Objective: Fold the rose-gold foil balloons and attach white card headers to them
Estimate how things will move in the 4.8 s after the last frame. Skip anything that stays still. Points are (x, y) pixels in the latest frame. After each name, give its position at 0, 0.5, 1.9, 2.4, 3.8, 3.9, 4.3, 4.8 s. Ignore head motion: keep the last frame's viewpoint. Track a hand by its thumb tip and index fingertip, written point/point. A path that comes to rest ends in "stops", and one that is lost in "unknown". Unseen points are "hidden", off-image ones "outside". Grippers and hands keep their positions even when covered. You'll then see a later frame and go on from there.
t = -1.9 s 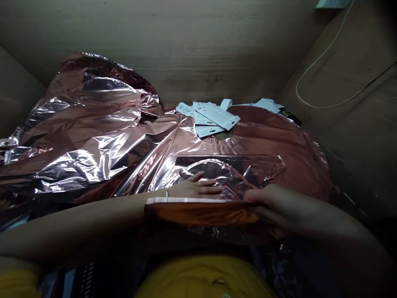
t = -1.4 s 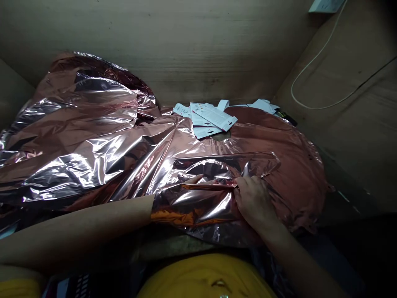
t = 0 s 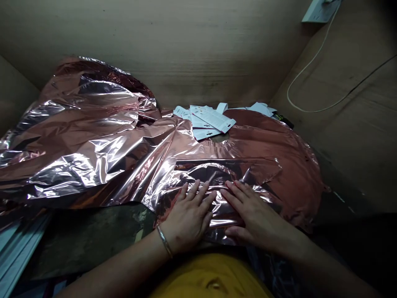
rose-gold foil balloon: (218, 199) (220, 197) (217, 181) (223, 181) (212, 217) (213, 215) (221, 179) (217, 179)
left hand: (214, 214)/(219, 194) (215, 221)/(218, 194) (173, 189)/(164, 176) (214, 191)/(219, 174) (202, 206)/(209, 202) (198, 207)/(208, 205) (206, 199)/(204, 202) (208, 188)/(211, 179)
right hand: (228, 223)/(222, 190) (237, 210)/(222, 192) (254, 183)/(258, 191) (253, 181)/(258, 183) (227, 224)/(214, 212) (232, 224)/(220, 212) (235, 196)/(231, 198) (230, 191)/(233, 198)

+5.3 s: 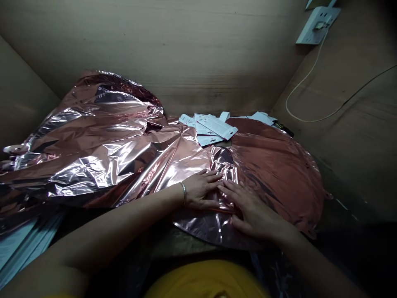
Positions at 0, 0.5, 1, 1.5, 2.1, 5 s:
rose-gold foil balloon: (223, 180) (225, 195) (219, 194) (213, 190) (211, 191) (286, 182)
left hand: (219, 209)/(228, 183) (216, 204)/(223, 200) (204, 205)/(207, 205) (202, 200)/(203, 194) (207, 186)/(198, 189) (203, 226)/(203, 175)
right hand: (236, 216)/(220, 188) (243, 222)/(232, 194) (233, 207)/(227, 208) (224, 195)/(229, 197) (222, 197)/(228, 194) (299, 182)/(304, 186)

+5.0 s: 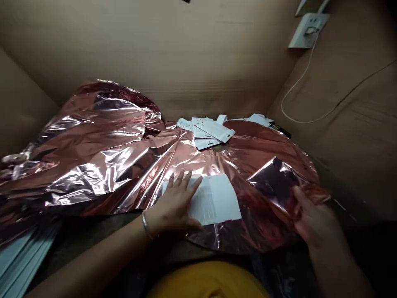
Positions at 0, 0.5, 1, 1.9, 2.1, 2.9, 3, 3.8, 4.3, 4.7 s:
rose-gold foil balloon: (282, 184) (220, 193) (223, 191) (233, 203) (232, 202) hidden hidden hidden hidden hidden
white printed card package: (208, 199) (193, 198) (194, 196) (197, 200) (198, 199) (205, 203) (204, 206) (213, 197) stops
left hand: (200, 231)/(199, 180) (203, 230)/(203, 180) (204, 228)/(212, 181) (202, 232)/(209, 180) (207, 232)/(212, 178) (206, 234)/(218, 182) (205, 236)/(218, 189) (200, 226)/(208, 213) (198, 231)/(205, 217) (201, 231)/(206, 218)
right hand: (294, 184)/(300, 188) (225, 185)/(224, 186) (235, 184)/(234, 186) (235, 201)/(233, 198) (226, 199)/(226, 197) (213, 199)/(216, 202) (226, 194)/(223, 195) (225, 216)/(219, 209) (213, 214)/(207, 212) (215, 218)/(210, 220)

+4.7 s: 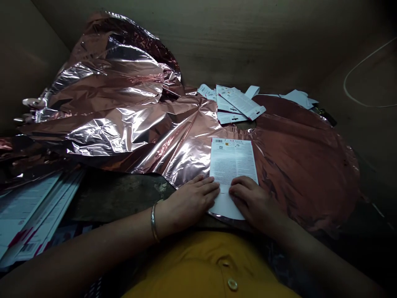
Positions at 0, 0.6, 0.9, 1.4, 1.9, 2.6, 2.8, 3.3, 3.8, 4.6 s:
white printed card package: (233, 175) (233, 173) (233, 175) (234, 174) (231, 176) (229, 175) (229, 173) (228, 169) (247, 163) (244, 163)
left hand: (215, 203)/(221, 192) (215, 202)/(222, 191) (215, 200)/(222, 192) (215, 201)/(222, 193) (212, 218)/(216, 193) (224, 210)/(224, 204) (223, 207)/(221, 205) (214, 191)/(209, 167) (244, 190)/(238, 175) (252, 190)/(245, 176)
right hand: (232, 195)/(226, 195) (232, 196)/(223, 195) (232, 189)/(226, 191) (228, 188)/(226, 193) unknown

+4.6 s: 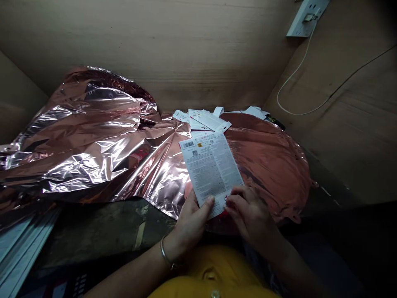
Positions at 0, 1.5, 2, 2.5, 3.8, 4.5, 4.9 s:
white printed card package: (211, 174) (220, 120) (202, 123) hidden hidden hidden hidden
stack of pink and white card packages: (207, 122) hidden (205, 132) (215, 116) (213, 126) (214, 155) (205, 182)
right hand: (231, 206)/(226, 204) (225, 116)/(225, 119) (208, 120)/(212, 122) (214, 110)/(213, 111) (213, 117)/(212, 118) (211, 164)/(207, 153) (212, 172)/(204, 162)

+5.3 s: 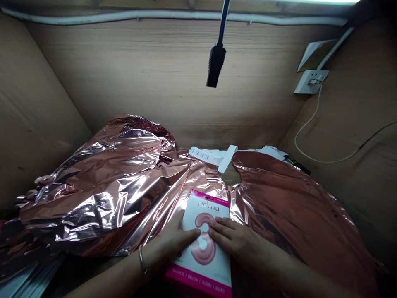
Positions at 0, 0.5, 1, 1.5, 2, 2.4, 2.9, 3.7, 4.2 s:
stack of pink and white card packages: (203, 243) (208, 236) (208, 222) stops
small barcode sticker: hidden hidden hidden hidden hidden hidden (221, 140) (212, 165) (212, 156)
left hand: (202, 232)/(198, 219) (201, 244)/(204, 238) (206, 238)/(203, 235) (204, 151)/(205, 155) (203, 154)/(203, 157) (205, 156)/(205, 159) (204, 159)/(202, 160) (216, 161)/(214, 158) (222, 156)/(220, 156)
right hand: (223, 243)/(206, 231) (226, 179)/(221, 180) (212, 154)/(213, 153) (208, 149)/(209, 153) (211, 151)/(211, 151) (203, 155)/(200, 155) (220, 133)/(216, 136) (234, 152)/(235, 154) (240, 141)/(239, 143)

